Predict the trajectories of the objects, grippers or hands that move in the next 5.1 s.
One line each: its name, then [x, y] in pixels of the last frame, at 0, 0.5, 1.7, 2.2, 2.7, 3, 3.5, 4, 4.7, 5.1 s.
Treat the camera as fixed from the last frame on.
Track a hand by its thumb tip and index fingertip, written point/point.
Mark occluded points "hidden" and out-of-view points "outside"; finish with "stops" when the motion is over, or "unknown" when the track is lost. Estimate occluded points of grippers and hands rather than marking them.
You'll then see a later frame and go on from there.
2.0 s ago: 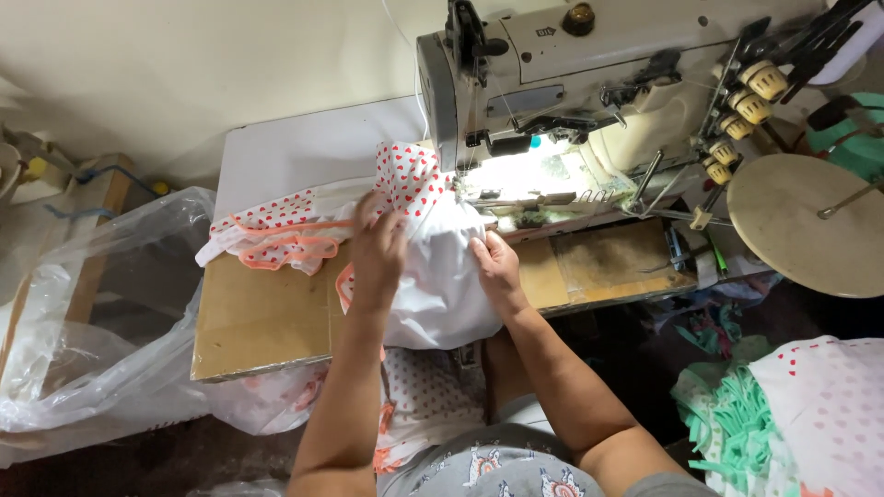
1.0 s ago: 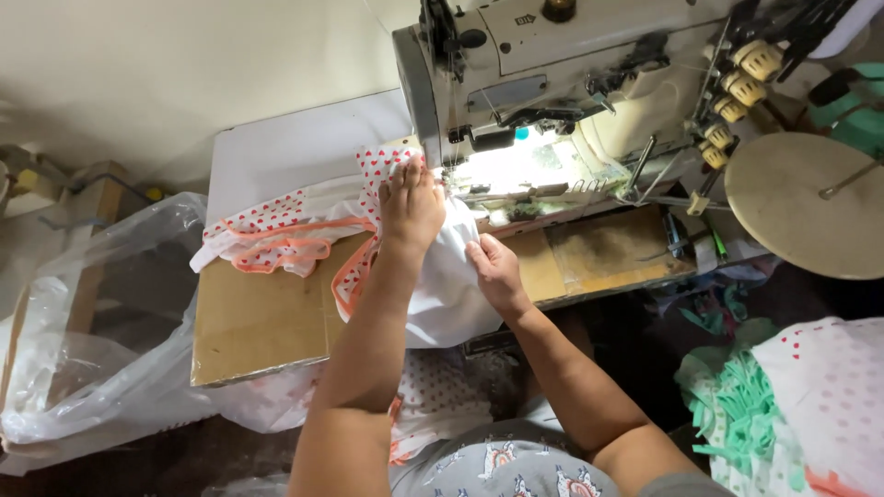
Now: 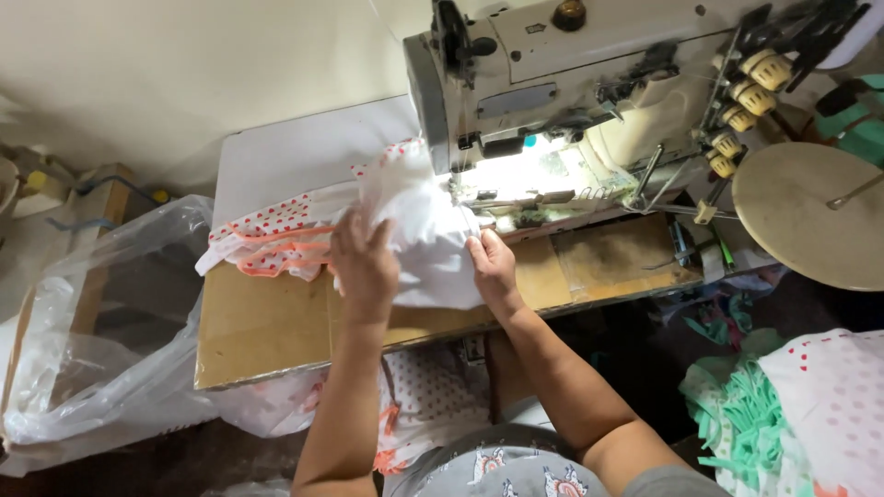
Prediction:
white heart-print underwear with orange trim: [414, 235] [373, 215] [372, 189] stops
white heart-print underwear with orange trim: hidden hidden [407, 404] [419, 319] [425, 290] [430, 285] [409, 291] [418, 277] [425, 269] [414, 254]
left hand: [388, 246]/[398, 233] [458, 242]/[460, 224] [394, 373]/[395, 373] [326, 342]/[326, 337] [444, 226]/[449, 205] [436, 227]/[457, 218] [458, 249]/[456, 221] [464, 230]/[446, 195] [366, 256]/[371, 258] [420, 291]/[423, 298]
right hand: [472, 239]/[475, 256] [470, 237]/[467, 255] [422, 412]/[434, 399] [477, 284]/[473, 284] [458, 243]/[466, 223] [475, 243]/[466, 242] [471, 254]/[464, 266] [482, 236]/[478, 249] [473, 245]/[470, 260] [472, 240]/[470, 250]

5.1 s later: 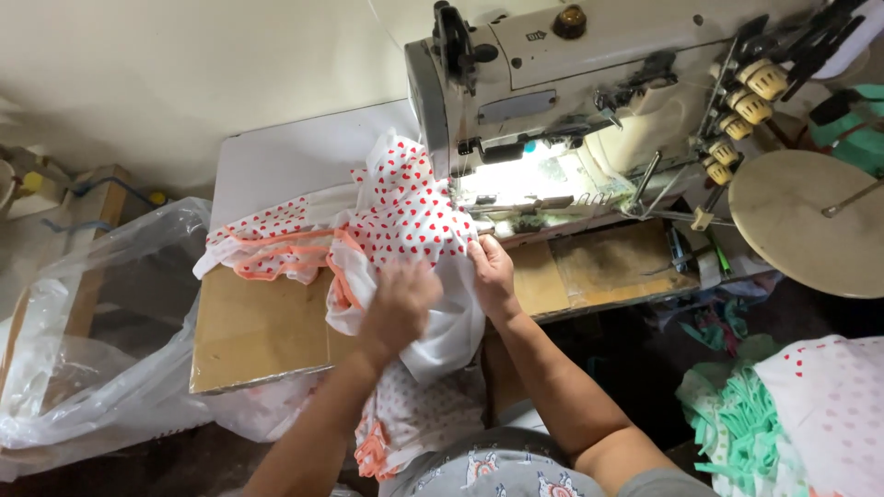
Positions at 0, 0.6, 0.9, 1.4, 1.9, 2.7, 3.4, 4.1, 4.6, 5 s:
white heart-print underwear with orange trim: [414, 255] [420, 259] [420, 265] [419, 256] [418, 257] [420, 256] [430, 263] [435, 263] stops
left hand: [420, 294]/[423, 300] [401, 326]/[422, 301] [409, 334]/[429, 315] [406, 310]/[432, 280] [398, 315]/[424, 292] [397, 297]/[421, 273] [430, 219]/[438, 205] [434, 180]/[426, 158] stops
right hand: [473, 242]/[470, 252] [485, 269]/[493, 244] [489, 252]/[480, 251] [474, 236]/[477, 251] [481, 243]/[476, 250] [473, 236]/[478, 252] [473, 239]/[479, 258] [474, 258]/[476, 274] [476, 260]/[474, 273] [485, 253]/[479, 260]

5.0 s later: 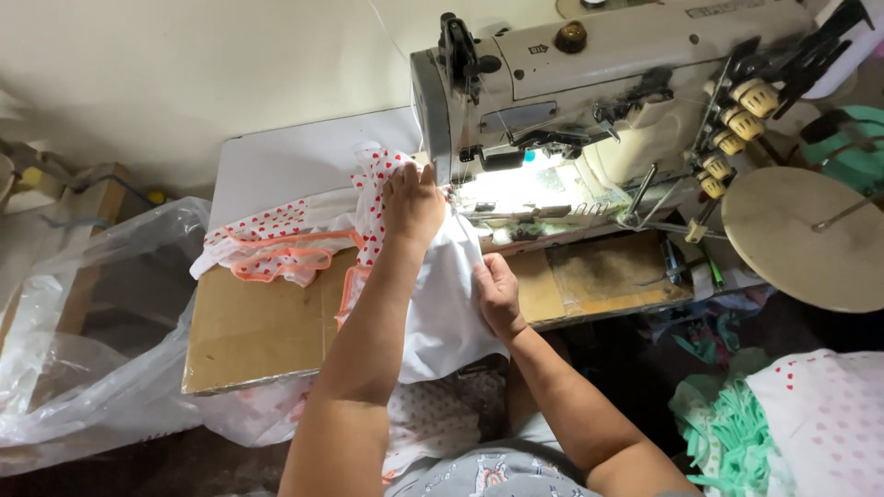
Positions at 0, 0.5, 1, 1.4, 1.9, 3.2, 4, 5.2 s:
white heart-print underwear with orange trim: [435, 272] [429, 267] [423, 260] [420, 263] [420, 266] [421, 267] [418, 268] [384, 233]
left hand: [433, 185]/[428, 169] [428, 181]/[425, 165] [406, 332]/[421, 293] [390, 346]/[415, 313] [391, 329]/[418, 306] [399, 337]/[415, 291] [391, 327]/[408, 286] [467, 259]/[465, 238]
right hand: [482, 261]/[476, 267] [473, 265]/[476, 278] [487, 270]/[498, 264] [484, 271]/[492, 258] [482, 267]/[482, 275] [485, 270]/[490, 258] [477, 269]/[477, 281] [470, 247]/[468, 266]

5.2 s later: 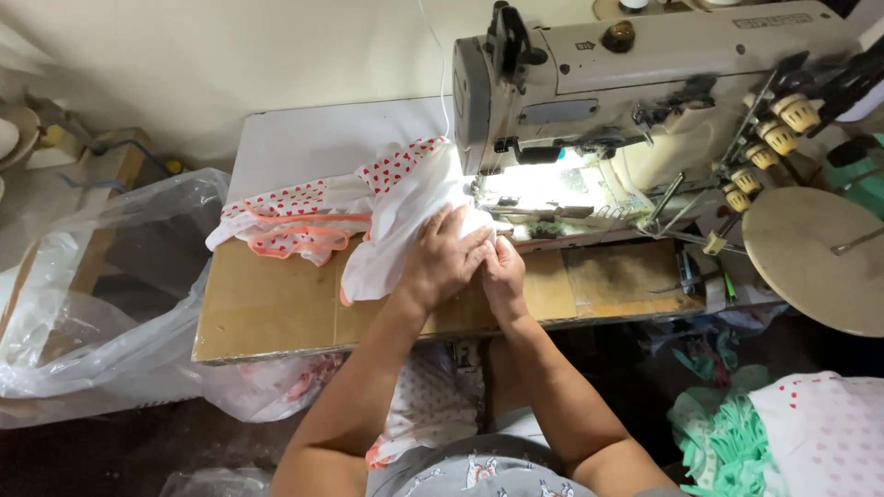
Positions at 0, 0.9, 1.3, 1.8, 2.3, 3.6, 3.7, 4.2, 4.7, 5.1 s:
crumpled heart-print underwear with orange trim: [290, 221] [256, 221] [200, 269] stops
left hand: [488, 252]/[486, 233] [197, 226]/[193, 229] [235, 313]/[224, 281] [283, 370]/[235, 339] [321, 378]/[294, 334] [303, 378]/[292, 341] [304, 376]/[292, 341] [305, 373]/[297, 343] [310, 379]/[296, 344] [306, 385]/[294, 344]
right hand: [490, 241]/[487, 260] [476, 283]/[475, 279] [331, 308]/[325, 289] [330, 365]/[322, 314] [336, 373]/[315, 324] [321, 381]/[300, 335] [322, 382]/[300, 334] [319, 383]/[300, 334] [322, 389]/[309, 338] [329, 393]/[312, 345]

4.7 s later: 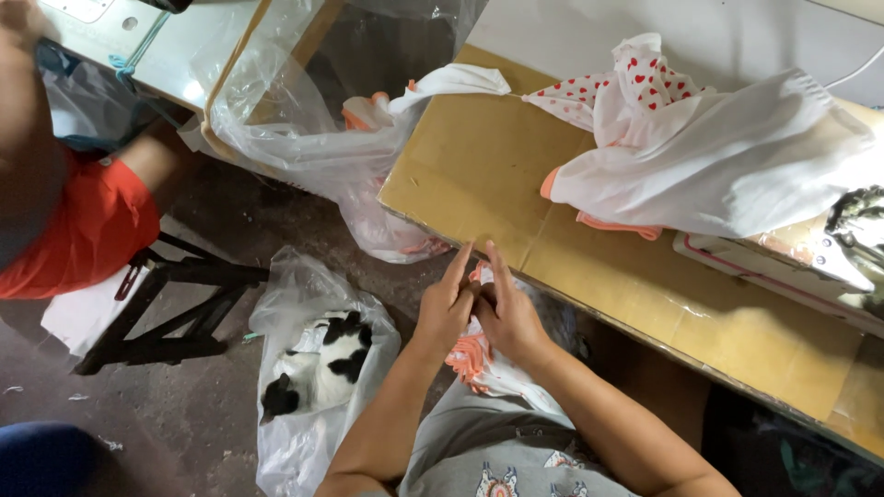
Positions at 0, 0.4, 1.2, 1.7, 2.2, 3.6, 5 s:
white heart-print underwear with orange trim: hidden hidden hidden hidden [534, 338] [711, 306] [673, 291]
stack of heart-print fabric pieces: [495, 356] [495, 356] [522, 352] [532, 373] [538, 372] outside outside
left hand: [472, 285]/[476, 240] [468, 289]/[477, 242] [486, 334]/[486, 344] [473, 341]/[479, 326] [475, 345]/[488, 330] [794, 269]/[880, 205] [801, 290]/[842, 246]
right hand: [478, 300]/[489, 240] [481, 306]/[488, 249] [569, 356]/[564, 348] [595, 382]/[603, 344] [582, 379]/[575, 367] [803, 271]/[821, 252] [808, 298]/[770, 314]

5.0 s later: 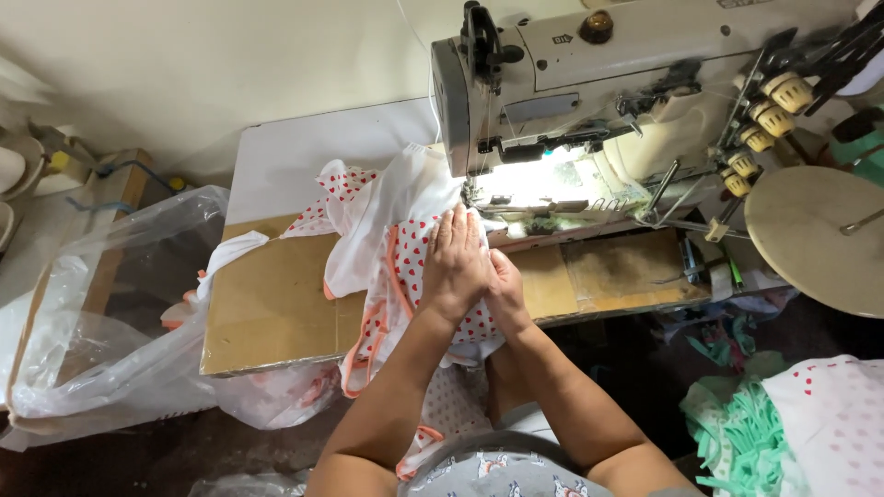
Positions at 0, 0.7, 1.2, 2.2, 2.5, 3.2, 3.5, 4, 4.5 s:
white heart-print underwear with orange trim: [421, 293] [440, 271] [428, 270] [428, 255] [429, 254] [425, 250] [432, 259] [443, 256] [442, 256]
left hand: [482, 246]/[474, 213] [407, 304]/[412, 303] [380, 230]/[386, 236] [420, 316]/[427, 312] [418, 312]/[434, 301] [406, 307]/[425, 297] [441, 231]/[451, 219] [454, 176]/[442, 155] [454, 178]/[442, 156]
right hand: [486, 249]/[478, 270] [486, 246]/[483, 262] [488, 250]/[484, 265] [483, 240]/[483, 254] [485, 240]/[484, 255] [488, 241]/[488, 257] [490, 242]/[490, 255] [490, 246]/[488, 259] [487, 250]/[484, 265]

